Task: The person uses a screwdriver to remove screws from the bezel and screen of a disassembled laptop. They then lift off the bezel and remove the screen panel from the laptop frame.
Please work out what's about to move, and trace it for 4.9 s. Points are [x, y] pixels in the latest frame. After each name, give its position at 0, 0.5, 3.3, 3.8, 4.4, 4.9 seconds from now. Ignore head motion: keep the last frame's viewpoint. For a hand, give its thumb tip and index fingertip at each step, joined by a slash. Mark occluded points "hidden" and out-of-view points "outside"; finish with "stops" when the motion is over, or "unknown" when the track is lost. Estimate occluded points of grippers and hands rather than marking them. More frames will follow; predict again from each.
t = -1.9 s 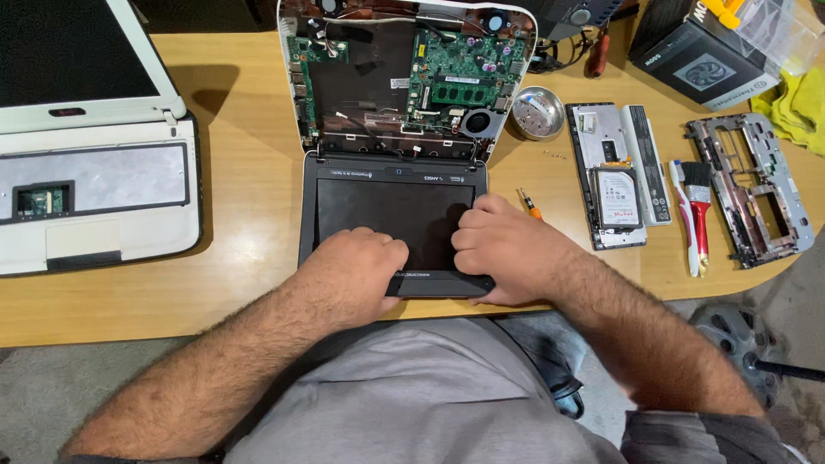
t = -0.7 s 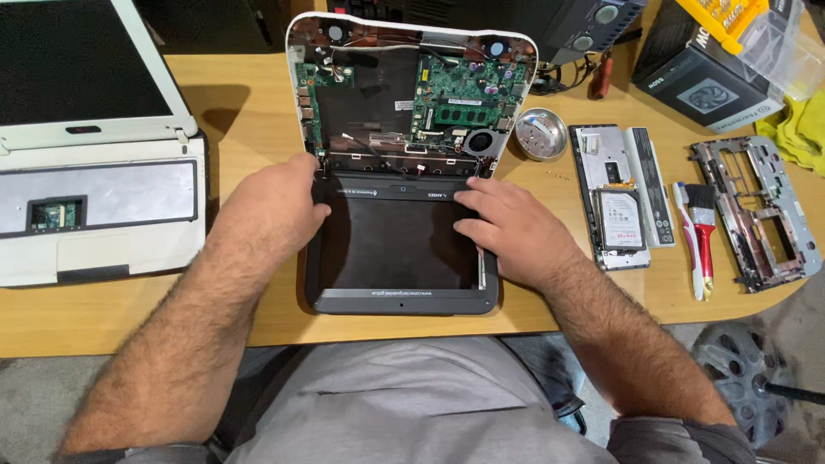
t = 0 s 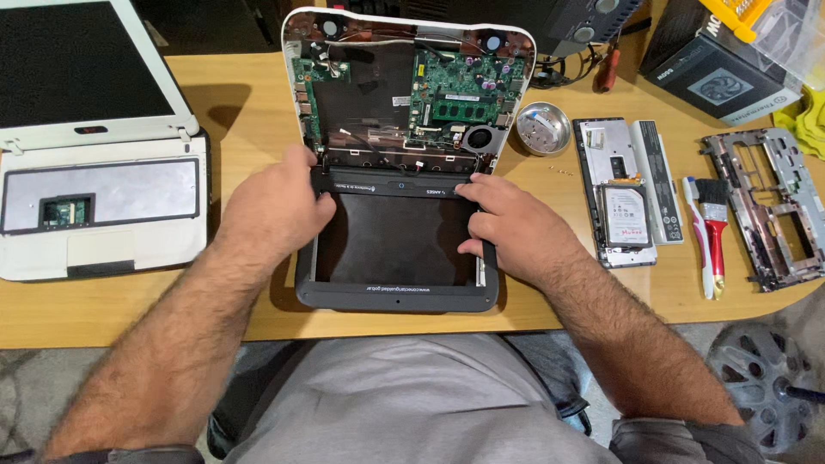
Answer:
red and orange screwdriver: [532, 227] [532, 227] [532, 227] [532, 227] [544, 164] [531, 159]
right hand: [455, 245]/[480, 231] [459, 244]/[490, 230] [515, 263]/[516, 259] [551, 268]/[567, 225] [548, 168]/[555, 149] [530, 164]/[533, 145]

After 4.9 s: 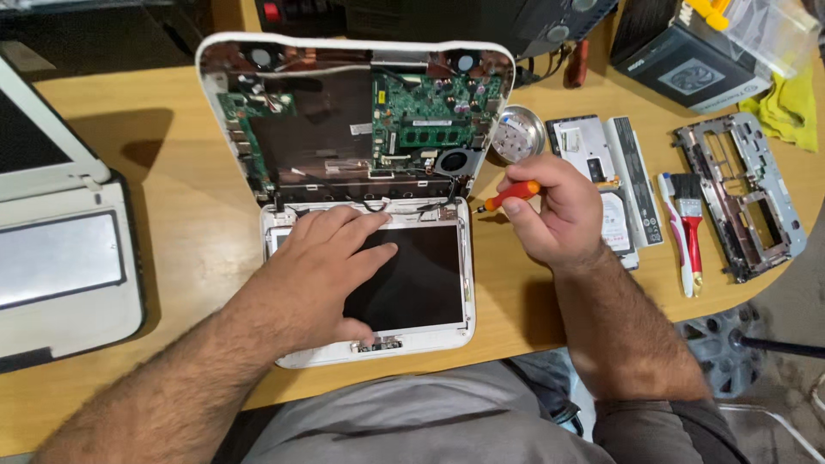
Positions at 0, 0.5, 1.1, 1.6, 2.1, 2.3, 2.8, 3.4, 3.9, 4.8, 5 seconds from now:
red and orange screwdriver: [511, 196] [491, 211] [487, 218] [482, 224] [481, 226] [480, 226] [481, 219] [481, 222] [479, 221] [480, 212] [485, 208]
right hand: [508, 197]/[510, 175] [482, 216]/[485, 196] [479, 222]/[483, 205] [479, 234]/[478, 208] [482, 244]/[497, 218] [484, 238]/[493, 222] [508, 213]/[490, 218] [500, 220]/[489, 218] [493, 223]/[489, 214] [489, 210]/[492, 193] [508, 205]/[487, 196]

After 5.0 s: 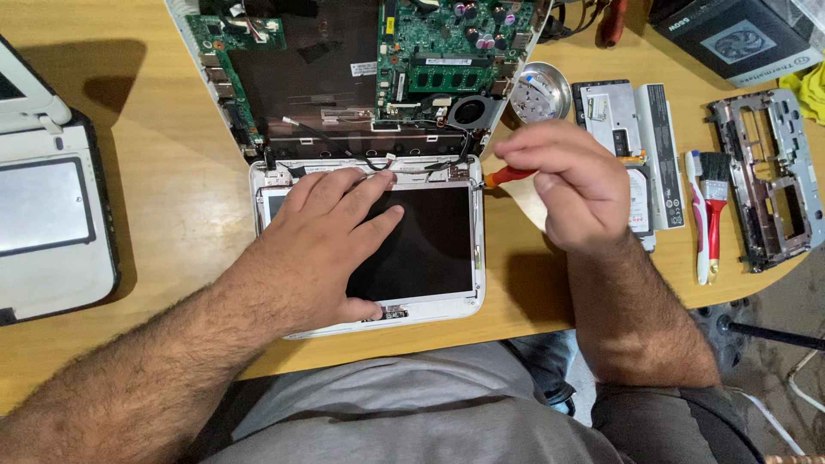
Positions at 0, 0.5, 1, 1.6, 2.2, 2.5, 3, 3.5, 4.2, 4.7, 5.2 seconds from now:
red and orange screwdriver: [507, 175] [494, 180] [504, 179] [513, 184] [457, 235] hidden hidden hidden hidden hidden hidden
tiny silver screw: hidden hidden hidden [460, 197] [412, 249] hidden hidden hidden hidden hidden hidden
left hand: [376, 314]/[395, 211] [374, 316]/[394, 211] [375, 317]/[394, 212] [404, 290]/[403, 208] [410, 253]/[413, 249] [415, 261]/[413, 258] [420, 271]/[411, 280] [417, 273]/[408, 282] [405, 264]/[408, 272] [385, 248]/[389, 231] [371, 236]/[370, 222]
right hand: [533, 173]/[510, 161] [493, 184]/[502, 165] [496, 179]/[505, 158] [535, 181]/[545, 170] [485, 237]/[494, 226] [508, 229]/[492, 238] [432, 267]/[418, 269] [419, 271]/[417, 268] [421, 267]/[419, 266] [568, 173]/[565, 172] [594, 169]/[586, 175]

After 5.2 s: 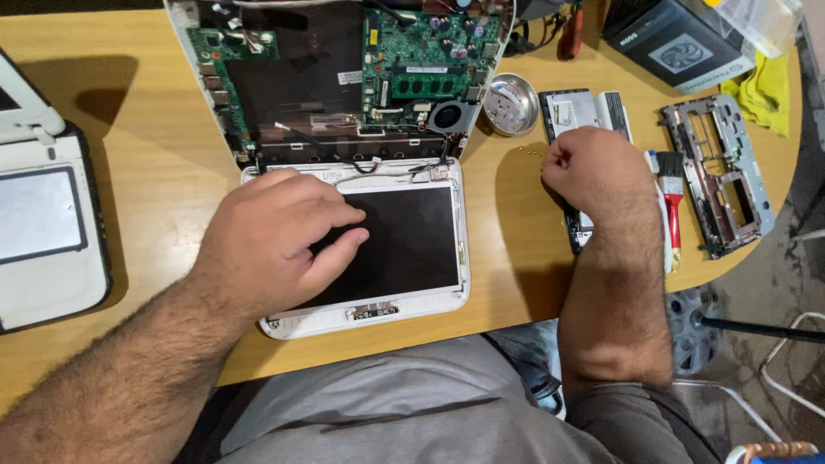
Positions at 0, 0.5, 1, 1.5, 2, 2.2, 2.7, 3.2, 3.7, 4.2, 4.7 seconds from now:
red and orange screwdriver: hidden hidden [625, 145] [493, 280] stops
left hand: [363, 231]/[361, 218] [367, 239]/[366, 229] [364, 252]/[367, 228] [360, 288]/[374, 235] [360, 295]/[373, 237] stops
right hand: [562, 169]/[556, 175] [554, 170]/[551, 177] [615, 161]/[608, 134] [503, 282]/[515, 279] [492, 282]/[501, 282] [489, 284]/[499, 285] [497, 296]/[492, 291] [499, 308]/[500, 300] [499, 303]/[501, 292] [509, 285]/[508, 277] [525, 281]/[509, 282]

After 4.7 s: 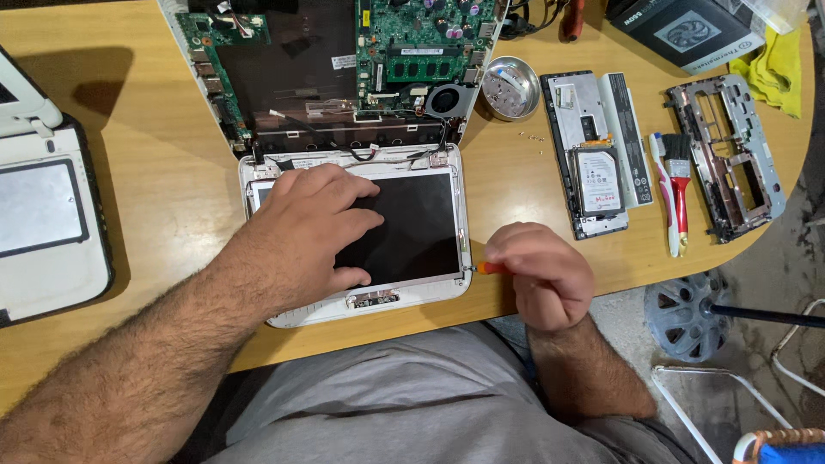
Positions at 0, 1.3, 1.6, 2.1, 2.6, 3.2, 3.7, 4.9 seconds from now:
red and orange screwdriver: [491, 268] [491, 268] [491, 267] [489, 270] [489, 265] [508, 257] [469, 262] hidden
tiny silver screw: hidden hidden hidden hidden hidden [453, 266] [409, 273] hidden
left hand: [362, 284]/[376, 224] [365, 277]/[373, 224] [364, 278]/[375, 223] [365, 278]/[375, 222] [364, 277]/[375, 224] [393, 277]/[403, 238] [413, 287]/[413, 270] [402, 273]/[398, 278]
right hand: [525, 266]/[509, 267] [502, 272]/[505, 267] [515, 277]/[504, 265] [494, 278]/[502, 269] [512, 267]/[507, 254] [532, 262]/[546, 249] [498, 265]/[509, 249] [410, 279]/[399, 283]

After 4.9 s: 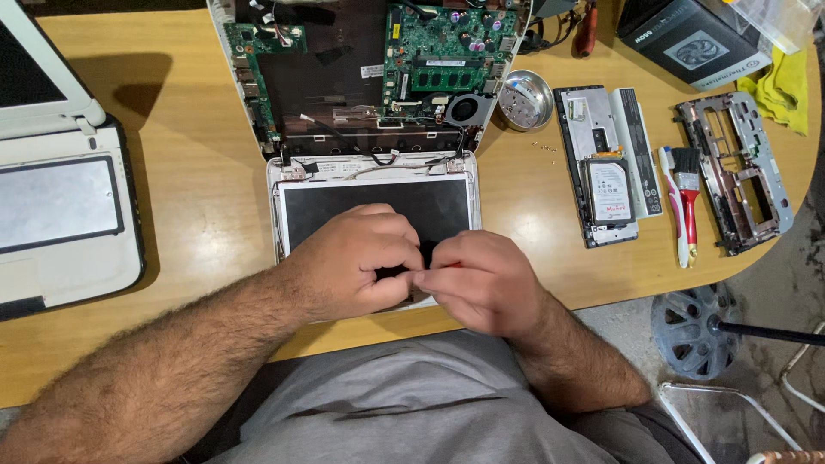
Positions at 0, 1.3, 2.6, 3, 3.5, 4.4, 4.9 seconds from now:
red and orange screwdriver: hidden hidden hidden hidden hidden [637, 151] [400, 215]
left hand: [421, 271]/[417, 277] [422, 265]/[433, 262] [423, 268]/[431, 264] [423, 272]/[429, 258] [412, 258]/[415, 240] [398, 252]/[407, 231] [246, 179]/[257, 169]
right hand: [429, 277]/[419, 280] [434, 255]/[436, 258] [437, 252]/[438, 253] [454, 251]/[455, 250] [562, 161]/[565, 169] [617, 145]/[612, 137] [392, 229]/[380, 198]

